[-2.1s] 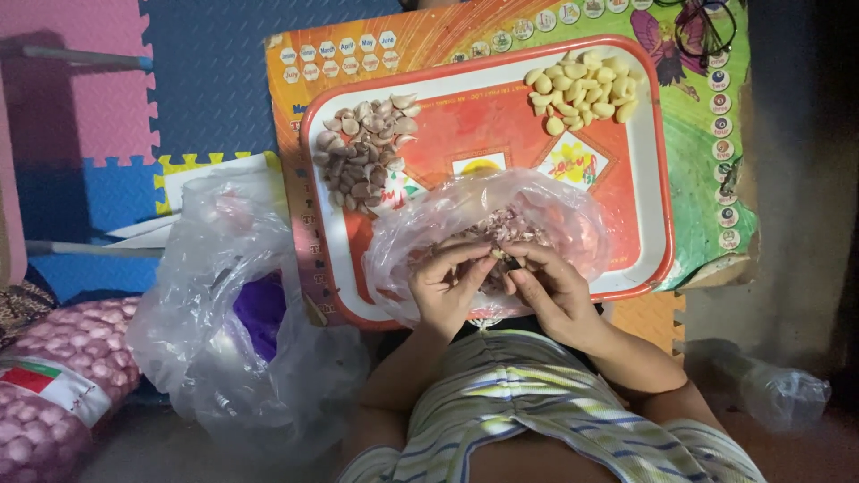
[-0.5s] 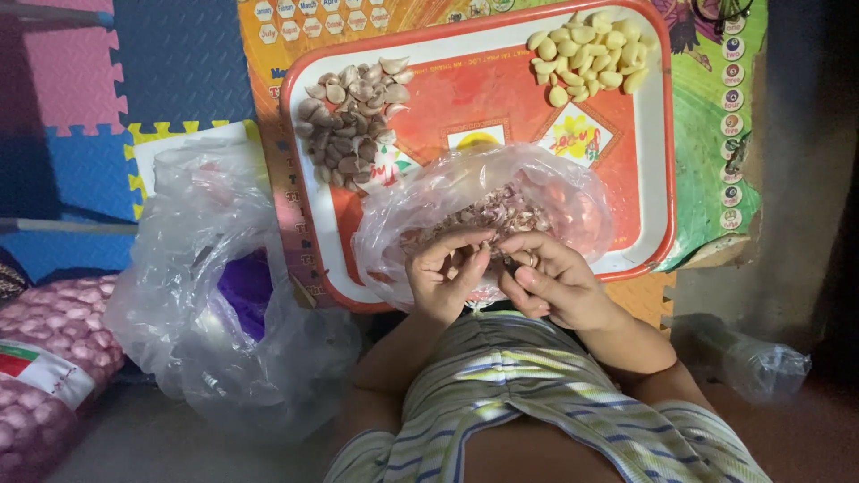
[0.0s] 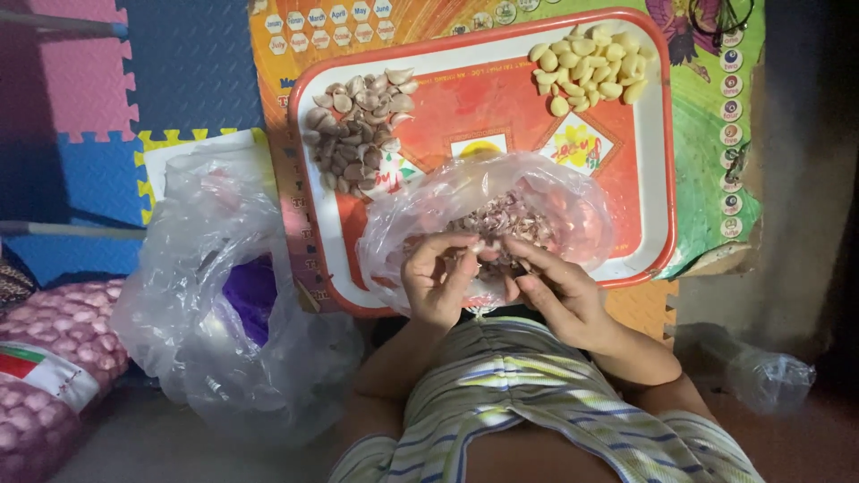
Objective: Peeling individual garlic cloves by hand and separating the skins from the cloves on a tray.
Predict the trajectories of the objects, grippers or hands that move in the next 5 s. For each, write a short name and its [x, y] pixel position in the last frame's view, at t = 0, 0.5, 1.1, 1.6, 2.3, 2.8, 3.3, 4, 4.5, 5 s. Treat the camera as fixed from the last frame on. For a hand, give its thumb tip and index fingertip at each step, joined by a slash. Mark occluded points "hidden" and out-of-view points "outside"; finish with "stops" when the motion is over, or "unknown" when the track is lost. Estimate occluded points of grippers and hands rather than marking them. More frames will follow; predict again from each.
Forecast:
small dark-handled knife: [519, 266] [512, 271] stops
right hand: [522, 274]/[500, 238] [515, 286]/[498, 254] [513, 284]/[491, 254] [516, 285]/[495, 255] [514, 281]/[492, 254] [530, 280]/[505, 256] [522, 283]/[496, 255] stops

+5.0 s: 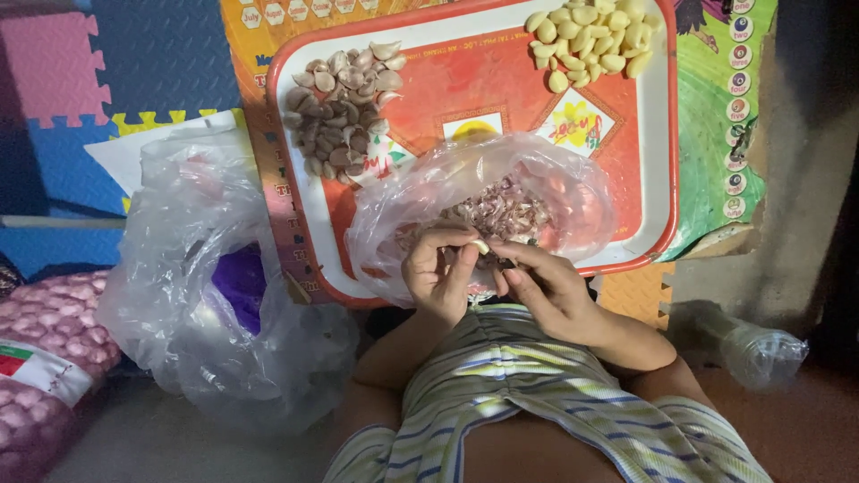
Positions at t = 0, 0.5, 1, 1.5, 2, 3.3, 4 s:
small dark-handled knife: [503, 263] [502, 262] [511, 259] [510, 258] [521, 259] [511, 268] [518, 261]
left hand: [470, 243]/[472, 234] [473, 246]/[473, 235] [467, 247]/[478, 221] [482, 247]/[479, 219] [487, 261]/[481, 228] [477, 250]/[476, 237] [480, 241]/[484, 230]
right hand: [512, 272]/[490, 243] [509, 273]/[491, 239] [523, 270]/[500, 243] [518, 266]/[495, 239] [536, 268]/[511, 244] [520, 275]/[504, 250] [531, 269]/[507, 244]

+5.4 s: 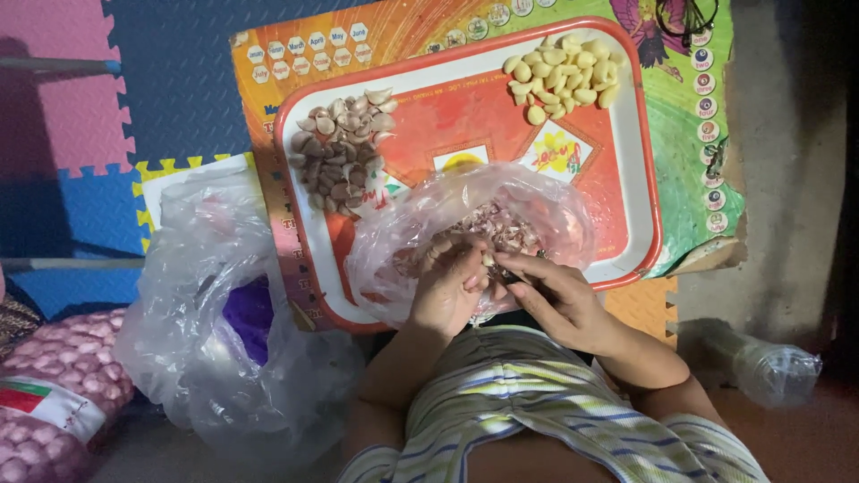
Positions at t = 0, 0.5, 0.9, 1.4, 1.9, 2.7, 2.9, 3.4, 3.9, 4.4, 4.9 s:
left hand: [476, 251]/[480, 243] [472, 251]/[477, 243] [490, 278]/[486, 247] [482, 272]/[481, 243] [479, 275]/[478, 248] [481, 275]/[477, 250] [484, 276]/[478, 251] [485, 276]/[477, 252] [487, 275]/[481, 245] [480, 272]/[482, 247] [481, 263]/[475, 254]

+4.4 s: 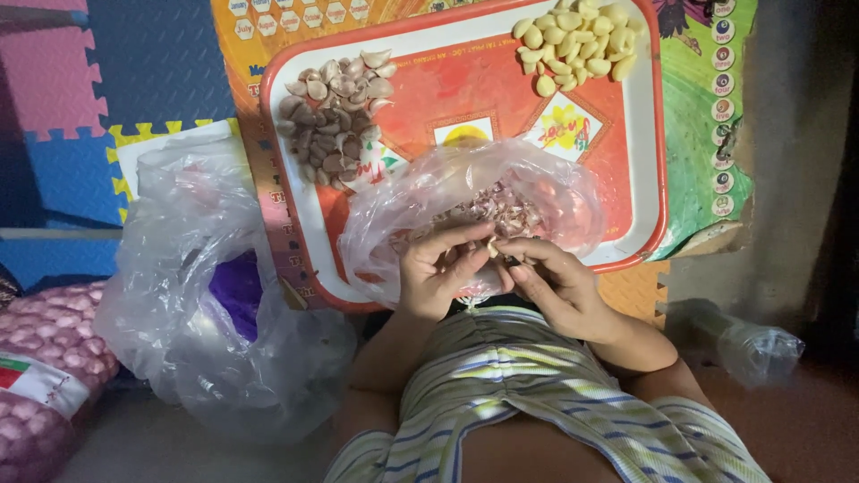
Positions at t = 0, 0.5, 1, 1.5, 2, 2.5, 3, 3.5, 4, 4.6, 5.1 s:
small dark-handled knife: [511, 262] [508, 264] [537, 255] [546, 252] [503, 262] [502, 262] [507, 264] [518, 260] [514, 263] [511, 263] [516, 270]
right hand: [516, 269]/[496, 244] [516, 272]/[499, 236] [502, 263]/[505, 260] [516, 258]/[517, 228] [517, 271]/[497, 240] [512, 266]/[493, 241] [521, 268]/[495, 248] [529, 263]/[504, 239] [527, 270]/[501, 244] [521, 267]/[497, 246] [531, 270]/[505, 252]

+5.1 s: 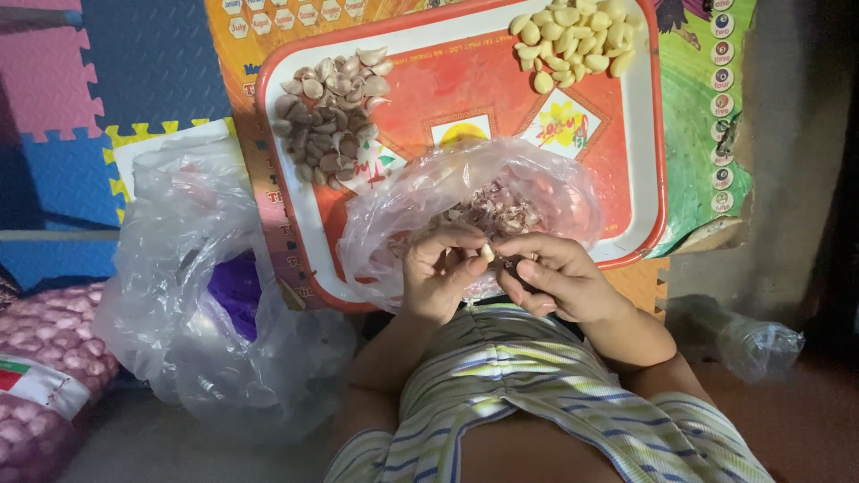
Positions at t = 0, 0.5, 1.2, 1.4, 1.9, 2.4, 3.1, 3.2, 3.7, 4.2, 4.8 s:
garlic clove: [487, 252] [487, 249] [489, 245] [488, 240] [483, 240] [481, 244] [475, 236] [472, 235] [486, 235] [485, 247] hidden
small dark-handled knife: [513, 267] [511, 268] [511, 264] [510, 257] [512, 259] [519, 260] [499, 249] [499, 249] [510, 251] [517, 255] [494, 255]
left hand: [486, 259]/[483, 241] [482, 259]/[480, 243] [484, 250]/[487, 233] [493, 252]/[485, 231] [485, 247]/[485, 227] [477, 251]/[480, 231] [476, 239]/[468, 219] [474, 240]/[466, 220] [479, 245]/[480, 232] [487, 249]/[482, 243] [505, 154]/[491, 145]
right hand: [527, 267]/[501, 249] [526, 270]/[499, 246] [525, 265]/[501, 245] [520, 262]/[496, 240] [524, 258]/[500, 239] [534, 257]/[509, 236] [507, 256]/[490, 226] [506, 254]/[484, 225] [528, 255]/[503, 233] [533, 255]/[508, 235] [487, 271]/[476, 220]

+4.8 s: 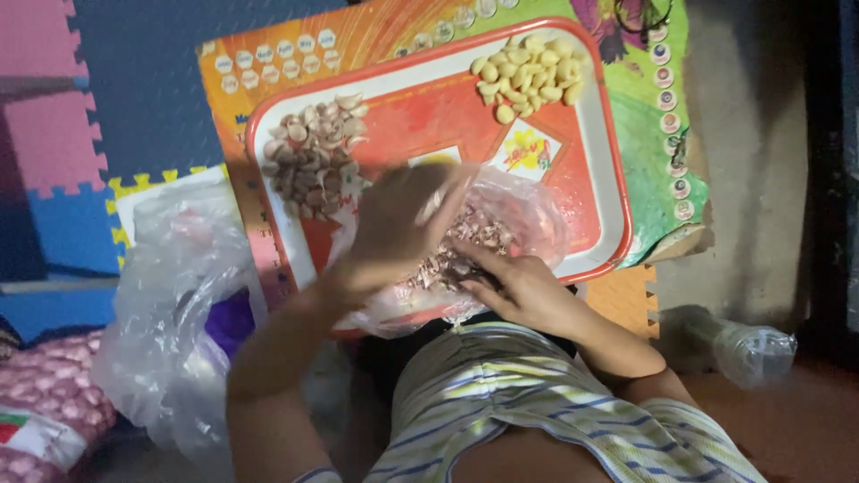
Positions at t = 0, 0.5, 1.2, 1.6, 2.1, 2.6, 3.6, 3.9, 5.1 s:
small dark-handled knife: [476, 275] [485, 263] [495, 258] [507, 262] [489, 271] [471, 281] [487, 296] [484, 302] [489, 287]
garlic clove: hidden hidden [438, 259] [468, 235] [457, 267] [459, 276] [468, 292] [465, 297] [450, 276]
left hand: [474, 182]/[462, 175] [534, 90]/[539, 68] [449, 270]/[447, 234] [466, 265]/[445, 230] [460, 277]/[449, 262] [456, 290]/[450, 277] [464, 298]/[459, 292] [453, 301]/[449, 291] [453, 282]/[449, 260]
right hand: [471, 290]/[457, 243] [475, 269]/[470, 254] [485, 269]/[479, 244] [467, 273]/[475, 258] [501, 284]/[475, 246] [496, 293]/[465, 266] [505, 301]/[474, 284] [502, 301]/[472, 287] [505, 284]/[476, 264]

